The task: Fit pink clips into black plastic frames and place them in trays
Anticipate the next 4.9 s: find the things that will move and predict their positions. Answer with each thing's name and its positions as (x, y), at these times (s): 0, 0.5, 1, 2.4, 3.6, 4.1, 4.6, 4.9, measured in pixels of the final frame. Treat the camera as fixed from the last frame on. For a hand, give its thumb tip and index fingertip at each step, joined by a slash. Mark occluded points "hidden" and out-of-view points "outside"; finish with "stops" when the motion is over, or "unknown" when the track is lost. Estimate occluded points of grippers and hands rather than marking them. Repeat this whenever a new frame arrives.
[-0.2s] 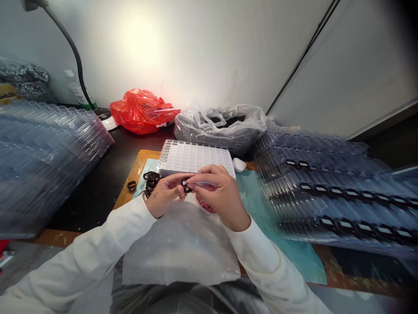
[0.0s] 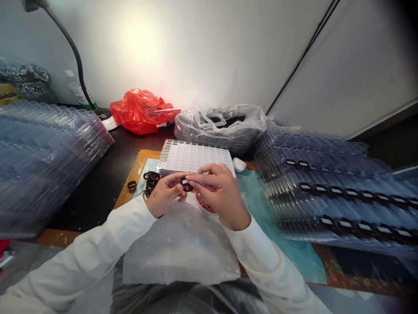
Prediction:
black plastic frame: (186, 184) (185, 183) (183, 183) (325, 165) (315, 166) stops
black plastic frame: hidden hidden hidden hidden hidden (159, 158) (143, 149) (151, 155)
left hand: (182, 185)/(193, 176) (179, 183)/(192, 176) (182, 187)/(189, 177) (169, 165)/(174, 170) (125, 152)/(134, 163) (153, 153)/(161, 147) (136, 147)/(144, 147) (146, 152)/(153, 150)
right hand: (192, 180)/(186, 178) (195, 183)/(187, 181) (185, 192)/(186, 192) (343, 166)/(323, 165) (163, 197)/(167, 201) (164, 155)/(164, 158) (163, 158)/(163, 160) (164, 150)/(165, 153)

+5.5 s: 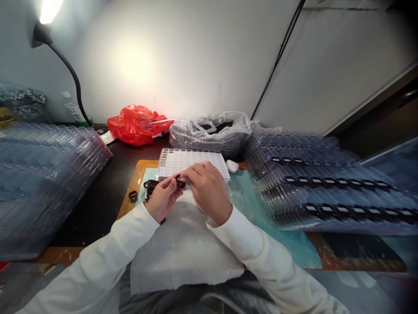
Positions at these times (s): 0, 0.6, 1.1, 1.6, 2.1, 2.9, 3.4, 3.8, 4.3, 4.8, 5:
left hand: (176, 178)/(180, 175) (176, 178)/(180, 173) (179, 180)/(183, 176) (180, 180)/(185, 178) (180, 180)/(185, 177) (177, 179)/(181, 174) (179, 181)/(184, 177) (175, 175)/(178, 171) (176, 176)/(179, 171) (183, 181)/(187, 177) (184, 182)/(188, 178)
right hand: (183, 176)/(182, 179) (184, 180)/(181, 177) (187, 177)/(185, 179) (188, 178)/(184, 182) (188, 179)/(183, 181) (188, 182)/(179, 178) (188, 181)/(182, 182) (208, 183)/(198, 183) (207, 201)/(204, 202) (192, 183)/(190, 184) (191, 184)/(189, 185)

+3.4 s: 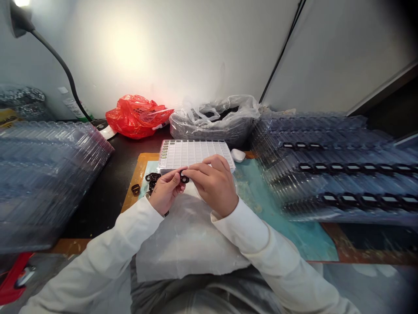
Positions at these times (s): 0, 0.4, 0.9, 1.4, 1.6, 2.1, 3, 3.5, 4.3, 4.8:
black plastic frame: (184, 177) (177, 169) (180, 170) (188, 178) (188, 179) (188, 179) (184, 174) (181, 173) (257, 153) (346, 145)
left hand: (180, 173)/(185, 169) (175, 167)/(179, 162) (177, 168)/(180, 163) (184, 173)/(189, 169) (184, 175)/(189, 170) (185, 175)/(190, 171) (180, 170)/(186, 170) (176, 169)/(182, 169) (177, 169)/(179, 166) (174, 164)/(178, 169)
right hand: (188, 173)/(183, 174) (212, 174)/(200, 174) (212, 193)/(208, 194) (194, 175)/(192, 175) (192, 176)/(191, 177) (190, 176)/(190, 178) (197, 178)/(185, 175) (195, 176)/(183, 172) (268, 161)/(262, 164) (359, 144)/(354, 148)

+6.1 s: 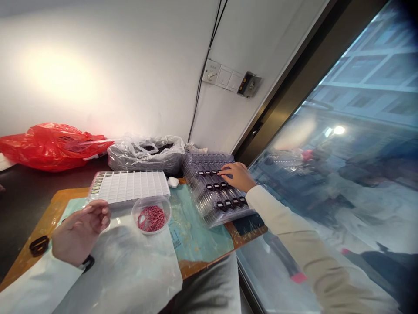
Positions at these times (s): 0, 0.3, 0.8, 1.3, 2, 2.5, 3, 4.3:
black plastic frame: hidden hidden hidden (82, 254) (107, 201) (105, 196) (98, 196) (112, 201)
left hand: (93, 210)/(104, 204) (90, 210)/(98, 205) (45, 204)/(51, 207) (65, 199)/(72, 203) (107, 202)/(111, 205) (102, 198)/(111, 195) (96, 198)/(103, 191) (116, 205)/(113, 197)
right hand: (223, 174)/(218, 175) (223, 172)/(217, 172) (96, 269)/(96, 267) (87, 256)/(88, 257) (105, 195)/(108, 199) (94, 193)/(96, 192) (103, 180)/(104, 181) (114, 198)/(111, 199)

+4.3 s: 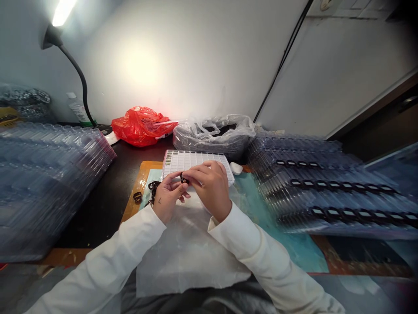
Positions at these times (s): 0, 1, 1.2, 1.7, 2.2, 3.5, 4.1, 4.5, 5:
black plastic frame: (184, 178) (181, 177) (184, 176) (186, 178) (189, 182) (197, 189) (195, 187) (191, 185) (264, 168)
left hand: (189, 182)/(183, 174) (182, 177)/(183, 172) (182, 177)/(184, 170) (186, 178)/(187, 173) (189, 181)/(191, 176) (195, 188)/(201, 184) (192, 185)/(198, 183) (193, 187)/(193, 182) (187, 181)/(192, 176)
right hand: (186, 175)/(183, 176) (189, 183)/(180, 178) (206, 181)/(198, 176) (214, 199)/(212, 200) (214, 194)/(208, 195) (201, 186)/(198, 188) (207, 186)/(197, 184) (196, 194)/(195, 193) (266, 178)/(259, 180)

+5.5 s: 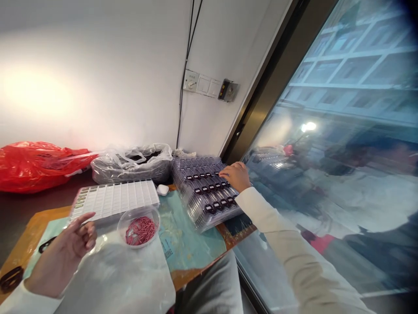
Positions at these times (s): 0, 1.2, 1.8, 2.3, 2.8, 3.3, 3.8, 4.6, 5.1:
black plastic frame: (216, 174) hidden (205, 177) stops
black plastic frame: hidden hidden (56, 272) (59, 223) (26, 212) (50, 215) (88, 222) (89, 220) (94, 220)
left hand: (87, 220)/(94, 214) (52, 224)/(56, 224) outside (36, 223)/(60, 205) (19, 212)/(28, 201) (43, 211)/(54, 201) (81, 220)/(92, 210) (84, 218)/(91, 212) (87, 217)/(94, 212)
right hand: (220, 174)/(219, 175) (207, 169)/(204, 168) (63, 267)/(66, 270) (55, 231)/(64, 227) (78, 204)/(77, 203) (79, 201)/(82, 199) (89, 217)/(87, 219) (101, 223)/(85, 222) (138, 229)/(136, 229)

